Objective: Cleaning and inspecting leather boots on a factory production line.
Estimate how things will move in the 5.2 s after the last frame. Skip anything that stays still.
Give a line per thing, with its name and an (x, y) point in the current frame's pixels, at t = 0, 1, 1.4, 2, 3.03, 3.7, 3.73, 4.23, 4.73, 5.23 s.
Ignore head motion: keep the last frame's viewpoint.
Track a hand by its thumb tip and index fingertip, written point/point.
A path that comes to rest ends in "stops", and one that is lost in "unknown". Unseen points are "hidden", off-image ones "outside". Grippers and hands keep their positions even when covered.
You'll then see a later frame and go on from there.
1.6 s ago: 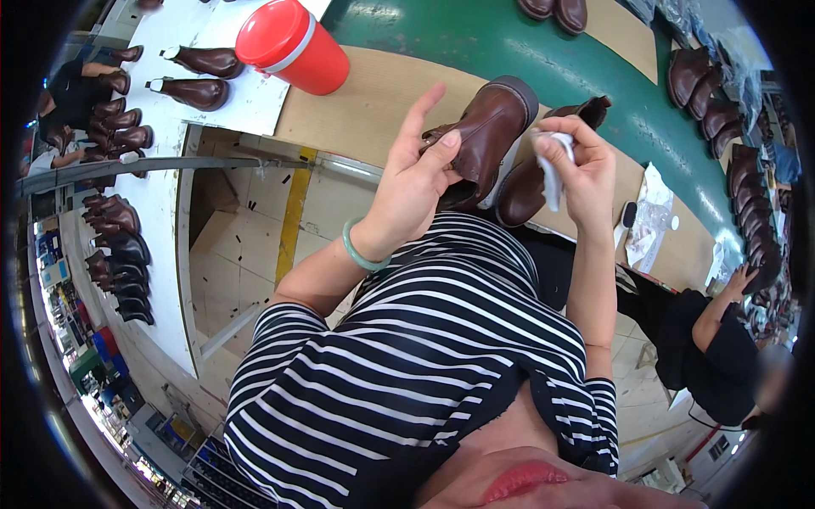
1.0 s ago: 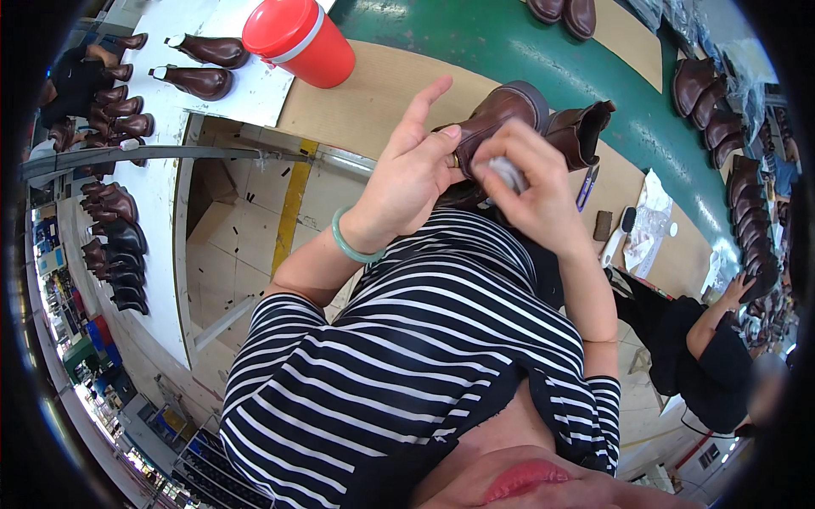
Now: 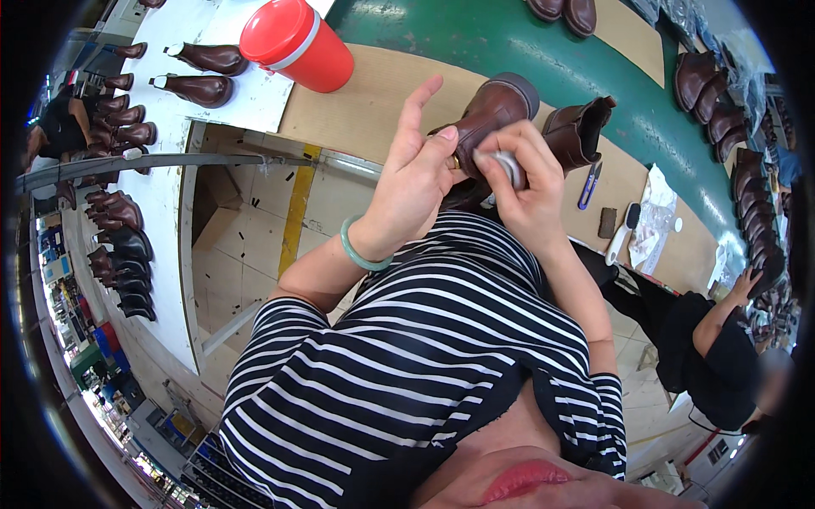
brown leather ankle boot: (490, 121) (462, 119) (480, 128) (492, 122) stops
brown leather ankle boot: (572, 137) (572, 137) (572, 137) (572, 137) (587, 163) (577, 150) (577, 150) (575, 149) (572, 149) (559, 147)
white cleaning cloth: (507, 169) (575, 163) (601, 223) (596, 207) (588, 164) (610, 149) (610, 148) (615, 146) (589, 129) (588, 138)
purple thread snips: (590, 185) (590, 185) (590, 185) (599, 176) (576, 142) (551, 98) (551, 98) (552, 99) (566, 102) (564, 116)
left hand: (454, 131)/(445, 83) (419, 91)/(414, 55) (504, 72)/(488, 20) (596, 125)/(593, 117) (552, 83)/(562, 79) (544, 83)/(553, 76) (544, 83)/(553, 76) (545, 85)/(555, 77) (547, 85)/(556, 77) (539, 83)/(546, 73)
right hand: (482, 161)/(486, 149) (566, 135)/(565, 133) (620, 191)/(610, 192) (610, 179)/(604, 175) (579, 146)/(585, 133) (564, 114)/(566, 100) (564, 114)/(566, 100) (567, 115)/(567, 102) (576, 115)/(580, 100) (571, 127)/(579, 110)

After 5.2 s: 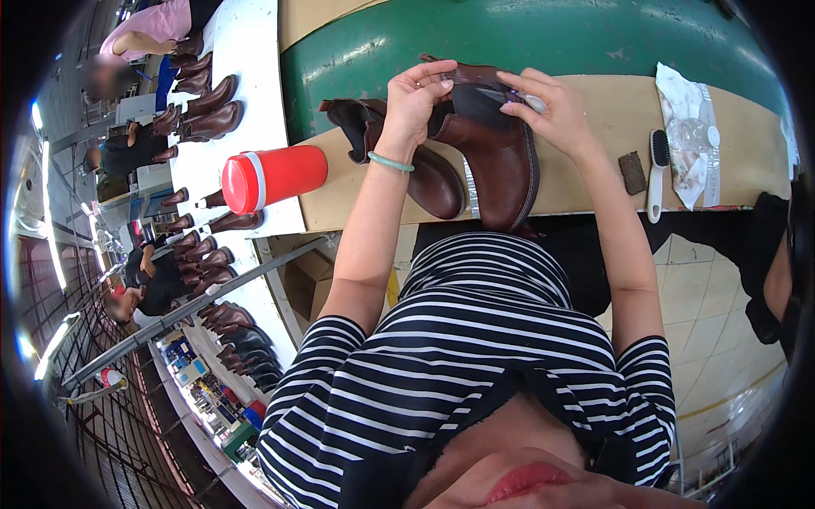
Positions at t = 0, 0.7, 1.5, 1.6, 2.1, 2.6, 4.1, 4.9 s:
brown leather ankle boot: (490, 149) (490, 148) (493, 148) (493, 148) (495, 142) (517, 155) stops
white cleaning cloth: (535, 103) (565, 89) (567, 87) (568, 90) (633, 177) (617, 162) (631, 180) (587, 189)
purple thread snips: (502, 94) (475, 84) (474, 85) (475, 85) (609, 116) (610, 125) (597, 117) (547, 126)
left hand: (451, 83)/(453, 65) (449, 83)/(452, 66) (452, 83)/(455, 66) (453, 83)/(456, 66) (460, 77)/(464, 65) (478, 123)/(487, 111) (522, 106)/(522, 96) (521, 95)/(527, 93)
right hand: (507, 107)/(505, 80) (489, 95)/(485, 79) (493, 98)/(487, 82) (494, 99)/(489, 84) (596, 115)/(613, 110) (602, 148)/(606, 140) (599, 130)/(612, 127) (546, 137)/(558, 124)

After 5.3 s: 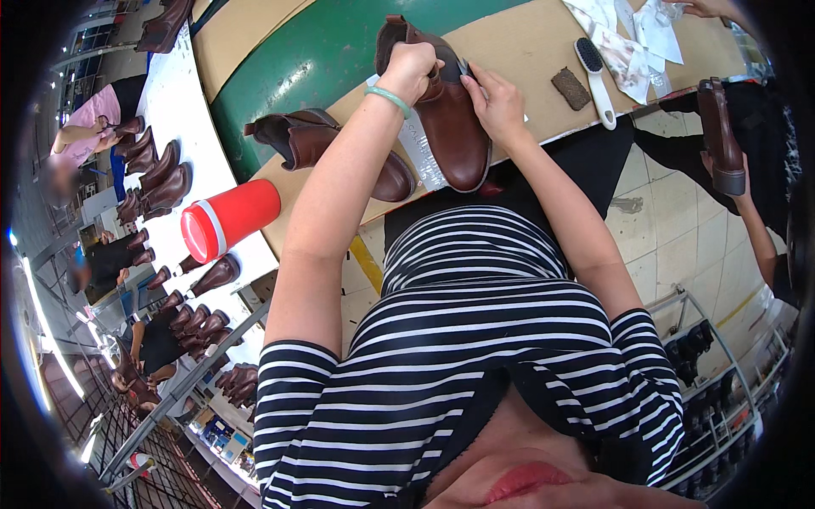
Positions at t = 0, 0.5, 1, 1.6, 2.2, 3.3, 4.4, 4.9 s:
brown leather ankle boot: (313, 143) (313, 143) (313, 143) (313, 143) (313, 143) (331, 123) (347, 129) (350, 124)
brown leather ankle boot: (448, 112) (448, 113) (449, 113) (449, 112) (428, 100) stops
white cleaning cloth: (523, 118) (523, 117) (526, 114) (540, 125) (554, 136) hidden (479, 93) (473, 98)
purple thread snips: (466, 71) (465, 70) (467, 70) (477, 65) (551, 98) (528, 73) stops
left hand: (439, 58)/(437, 54) (439, 57)/(438, 54) (441, 56)/(440, 54) (445, 54)/(442, 54) (406, 156)/(371, 131) (369, 136)/(361, 114) (337, 153)/(338, 121) (345, 154)/(346, 124)
right hand: (465, 78)/(470, 67) (465, 76)/(468, 66) (467, 76)/(469, 66) (476, 71)/(478, 60) (541, 69)/(526, 66) (555, 69)/(558, 51) (463, 97)/(425, 61) (460, 104)/(424, 65)

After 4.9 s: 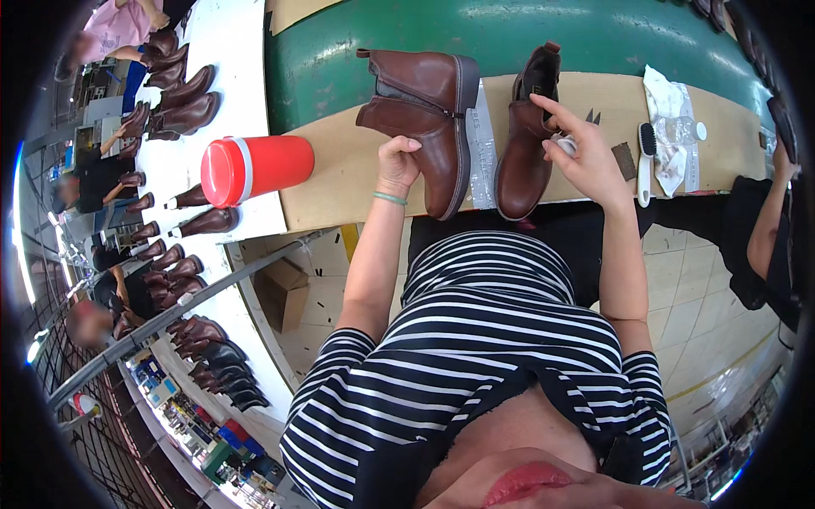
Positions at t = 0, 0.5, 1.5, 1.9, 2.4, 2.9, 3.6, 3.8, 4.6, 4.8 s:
brown leather ankle boot: (424, 117) (425, 114) (391, 168) (396, 165) (402, 175) (414, 166) (417, 159) (414, 156) stops
white cleaning cloth: (565, 146) (565, 146) (484, 156) (506, 162) (442, 163) (463, 156) (463, 145) (461, 144) (451, 142) (460, 202)
left hand: (412, 145)/(421, 115) (410, 147)/(421, 113) (353, 154)/(338, 151) (353, 163)/(363, 148) (383, 203)/(382, 177) (401, 199)/(403, 173) (404, 192)/(403, 164) (404, 189)/(402, 161) (398, 183)/(397, 158) (379, 166)/(383, 145)
right hand: (550, 146)/(536, 100) (550, 146)/(536, 105) (439, 151)/(450, 114) (489, 131)/(475, 117) (417, 170)/(419, 157) (429, 166)/(435, 160) (433, 148)/(438, 146) (432, 144)/(438, 142) (424, 138)/(431, 136) (427, 159)/(428, 156)

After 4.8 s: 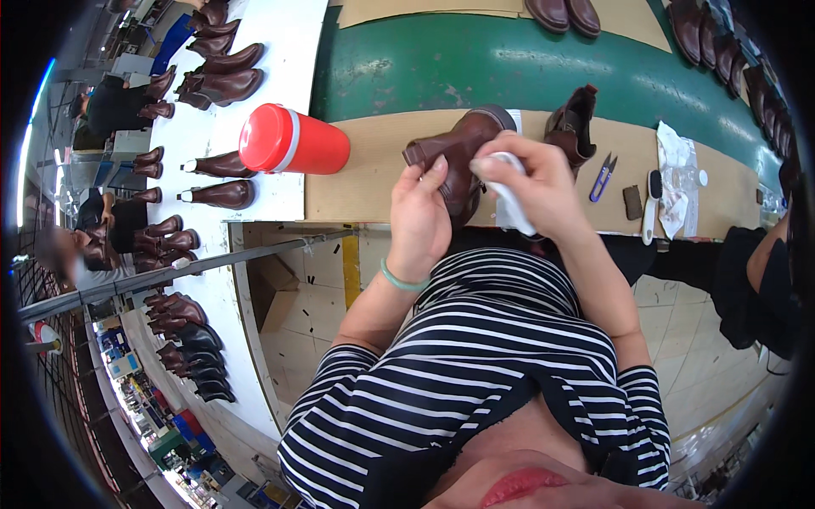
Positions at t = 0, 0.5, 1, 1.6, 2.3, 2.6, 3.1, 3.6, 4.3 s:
brown leather ankle boot: (461, 155) (436, 150) (463, 151) (467, 158) (491, 130) (491, 130) (491, 130) (491, 130) (477, 155)
white cleaning cloth: (509, 197) (556, 203) (591, 179) (515, 127) (552, 175) (524, 162) (538, 223) (558, 213) (565, 190)
left hand: (438, 156)/(444, 140) (400, 122)/(406, 108) (437, 119)/(448, 107) (447, 134)/(455, 123) (538, 165)/(539, 130) (525, 142)/(511, 154) (510, 206)/(506, 188) (535, 249)/(545, 242) (518, 97)/(489, 97)
right hand: (489, 154)/(487, 154) (546, 162)/(540, 162) (570, 159)/(567, 145) (496, 127)/(500, 119) (565, 143)/(561, 127) (547, 175)/(557, 144) (562, 207)/(558, 205) (560, 202)/(560, 193) (560, 160)/(555, 154)

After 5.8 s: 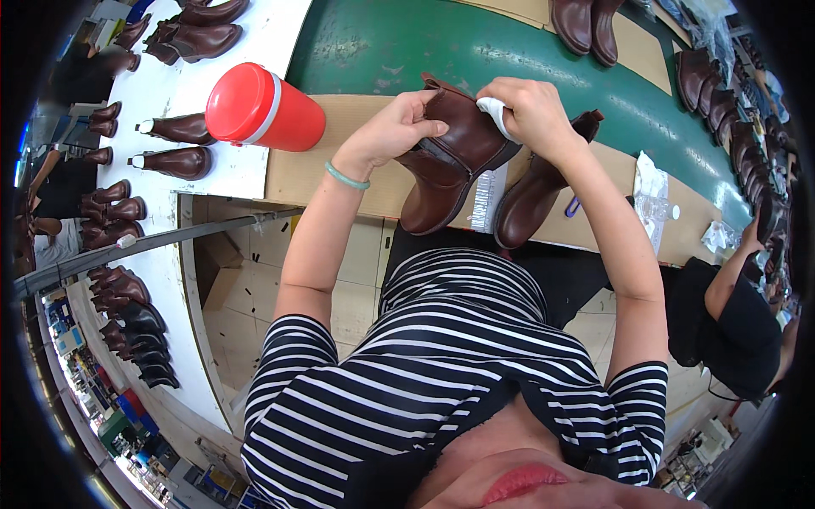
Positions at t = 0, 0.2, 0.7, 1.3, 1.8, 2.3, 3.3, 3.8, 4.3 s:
brown leather ankle boot: (452, 153) (454, 152) (455, 154) (470, 164) (421, 130) (421, 125) (498, 152) (490, 143) (490, 143)
brown leather ankle boot: (535, 188) (535, 188) (535, 188) (535, 188) (535, 188) (572, 183) (556, 181) (584, 188) (589, 193)
white cleaning cloth: (494, 115) (492, 115) (496, 119) (467, 91) (611, 208) (612, 228) (570, 215) (615, 241) (614, 243)
left hand: (449, 129)/(463, 105) (450, 131)/(466, 108) (453, 129)/(469, 104) (471, 137)/(484, 115) (406, 86)/(409, 80) (410, 75)/(416, 68) (482, 208)/(466, 144) (502, 208)/(509, 194) (556, 181)/(570, 179)
right hand: (505, 106)/(485, 98) (503, 107)/(486, 98) (507, 108)/(488, 100) (482, 83)/(481, 77) (593, 186)/(588, 180) (615, 205)/(608, 197) (569, 199)/(576, 154) (611, 222)/(618, 196) (611, 226)/(620, 200)

